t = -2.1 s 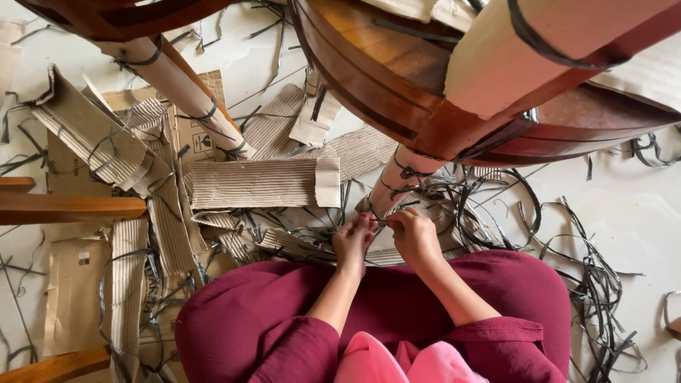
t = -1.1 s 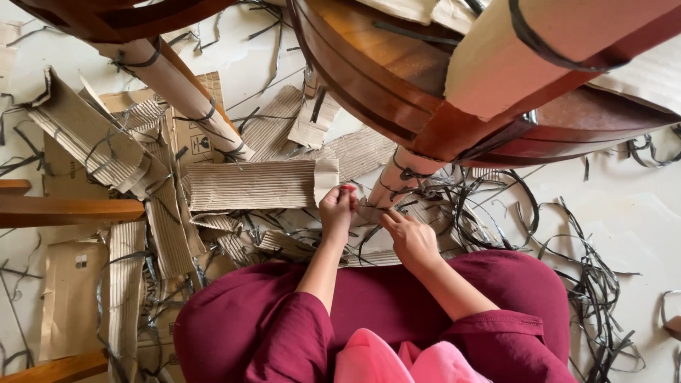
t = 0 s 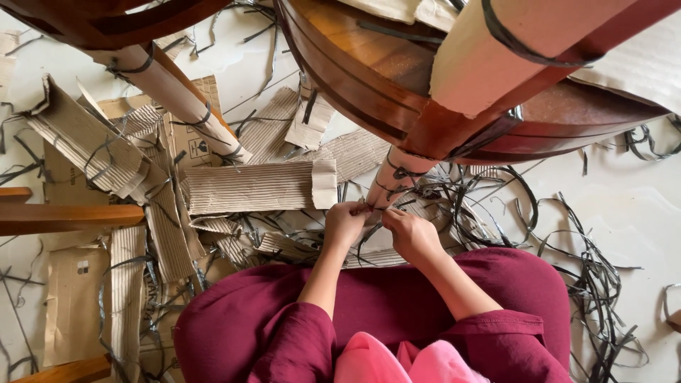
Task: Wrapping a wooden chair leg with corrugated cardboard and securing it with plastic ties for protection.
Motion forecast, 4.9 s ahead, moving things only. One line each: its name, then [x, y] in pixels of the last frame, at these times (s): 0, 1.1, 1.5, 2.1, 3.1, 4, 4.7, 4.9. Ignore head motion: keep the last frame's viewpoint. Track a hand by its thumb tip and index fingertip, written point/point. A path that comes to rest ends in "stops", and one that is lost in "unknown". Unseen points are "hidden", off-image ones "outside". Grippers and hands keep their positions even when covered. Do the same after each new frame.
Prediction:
right hand: [392, 225]/[385, 224] [381, 233]/[378, 230] [372, 225]/[374, 222] [374, 224]/[377, 218] [376, 215]/[378, 215] stops

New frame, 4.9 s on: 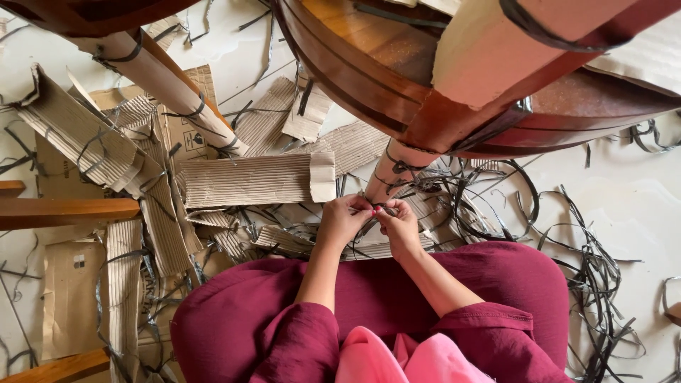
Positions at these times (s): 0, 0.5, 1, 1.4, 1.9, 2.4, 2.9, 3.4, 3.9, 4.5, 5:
wooden chair with cardboard-covered seat: [479, 70] [479, 70] [479, 70] [479, 70] [496, 65] [499, 40] outside outside outside [529, 114] [582, 87]
left hand: [371, 215]/[371, 209] [364, 208]/[366, 206] [362, 205]/[361, 203] [295, 253]/[297, 246] [358, 256]/[354, 242] [364, 246]/[359, 221] [389, 193]/[367, 178] [382, 201]/[387, 198] [381, 200]/[378, 204] [350, 208]/[355, 204] [360, 179]/[360, 186]
right hand: [376, 208]/[387, 204] [384, 207]/[392, 208] [390, 202]/[397, 203] [367, 254]/[366, 247] [375, 206]/[380, 191] [375, 220]/[384, 201] [430, 183]/[429, 179] [480, 175]/[524, 156] [492, 145]/[523, 119] [493, 177]/[515, 158] [533, 205]/[557, 189]

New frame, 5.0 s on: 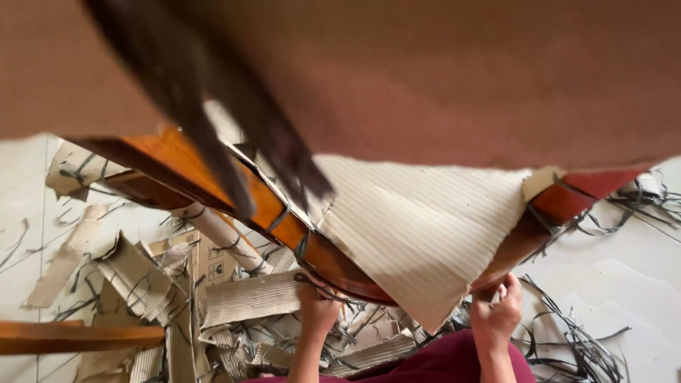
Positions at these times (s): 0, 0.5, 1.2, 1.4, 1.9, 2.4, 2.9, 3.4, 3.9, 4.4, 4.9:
wooden chair with cardboard-covered seat: [399, 207] [440, 184] [453, 158] [446, 139] [435, 138] [439, 139] [411, 162] [405, 171] stops
corrugated cardboard strip: hidden hidden hidden hidden [349, 316] [349, 316] [349, 316] [349, 316] [365, 301] [330, 317] [319, 331]
left hand: [333, 273]/[332, 278] [351, 250]/[347, 239] [355, 268]/[332, 238] [352, 248]/[331, 216] [333, 221]/[315, 188] [298, 365]/[311, 333] [324, 333]/[332, 316] [339, 354]/[350, 341] [365, 286]/[369, 287] [304, 308]/[311, 295] [307, 320]/[314, 322]
right hand: [483, 286]/[498, 270] [478, 286]/[495, 283] [480, 281]/[488, 275] [465, 270]/[475, 264] [420, 280]/[432, 277] [422, 281]/[430, 267] [405, 278]/[414, 278] [384, 268]/[393, 269] [380, 285]/[389, 285] [378, 273]/[389, 277] [355, 328]/[363, 318]

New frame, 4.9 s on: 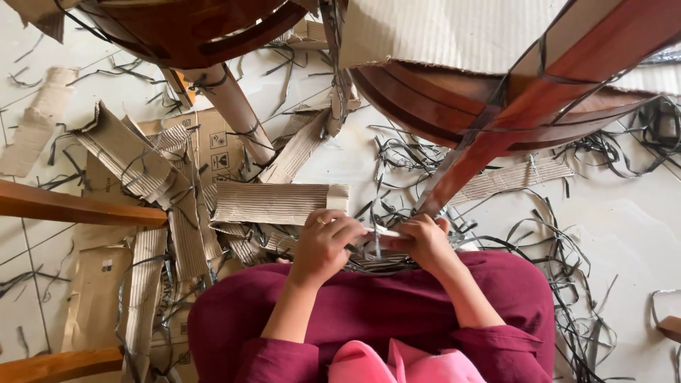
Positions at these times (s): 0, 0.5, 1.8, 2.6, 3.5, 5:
corrugated cardboard strip: [381, 238] [367, 219] [349, 175] [358, 187] [347, 192] [355, 192]
left hand: [353, 229]/[366, 231] [351, 214]/[337, 192] [372, 218]/[366, 213] [356, 205]/[352, 195] [363, 237]/[360, 213] [361, 227]/[356, 212]
right hand: [386, 243]/[394, 235] [396, 233]/[395, 225] [390, 238]/[396, 214] [391, 233]/[394, 192] [394, 221]/[392, 213] [391, 221]/[385, 216]

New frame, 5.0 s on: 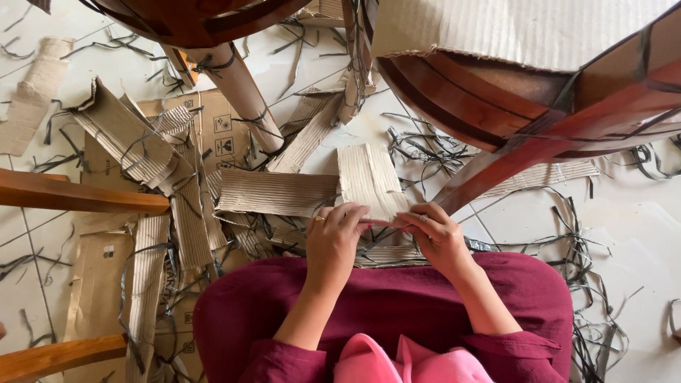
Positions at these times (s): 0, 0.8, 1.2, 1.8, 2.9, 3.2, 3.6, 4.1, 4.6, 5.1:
corrugated cardboard strip: [372, 191] [378, 192] [397, 194] [389, 221] [398, 231] [392, 228] [389, 230] [432, 215] [497, 208] [507, 207]
tangle of black plastic ties: hidden hidden hidden hidden hidden hidden hidden [393, 252] [393, 224] [401, 221]
left hand: [374, 225]/[369, 209] [387, 201]/[379, 193] [370, 177]/[387, 166] [355, 197]/[374, 166] [371, 213]/[381, 198] [366, 205]/[374, 190] [367, 211]/[377, 197] [417, 202]/[423, 183] [383, 230]/[398, 205] [387, 216]/[397, 203]
right hand: [405, 220]/[399, 214] [404, 200]/[402, 190] [425, 166]/[416, 160] [408, 199]/[411, 174] [414, 207]/[414, 190] [423, 209]/[408, 182] [399, 214]/[403, 192] [447, 210]/[455, 206] [556, 206]/[579, 200] [561, 209]/[595, 201]

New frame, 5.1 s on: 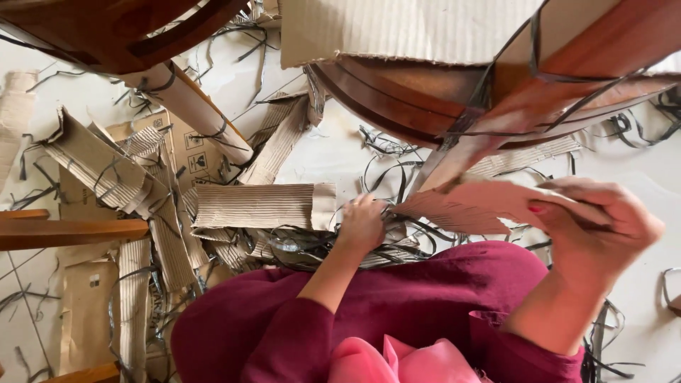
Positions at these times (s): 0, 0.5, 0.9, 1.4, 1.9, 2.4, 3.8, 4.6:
wooden chair with cardboard-covered seat: [473, 66] [473, 66] [473, 66] [477, 70] [482, 63] [474, 49] [473, 41] [481, 44]
corrugated cardboard strip: [479, 206] [452, 201] [429, 218] [368, 204] [358, 258] [357, 265] [443, 179] [420, 186]
tangle of black plastic ties: [388, 223] [361, 241] [378, 262] hidden hidden hidden hidden hidden
left hand: [373, 220]/[383, 206] [348, 267]/[339, 255] [420, 255]/[422, 188] [378, 187]/[364, 188] [359, 259]/[354, 242] [359, 274]/[348, 272] [395, 222]/[382, 179] [413, 203]/[384, 154]
right hand: [532, 204]/[565, 194] [487, 194]/[500, 182] [443, 205]/[457, 211] [408, 188]/[421, 187] [409, 178]/[418, 182] [400, 176]/[410, 170] [466, 184]/[459, 176] [432, 176]/[434, 170]

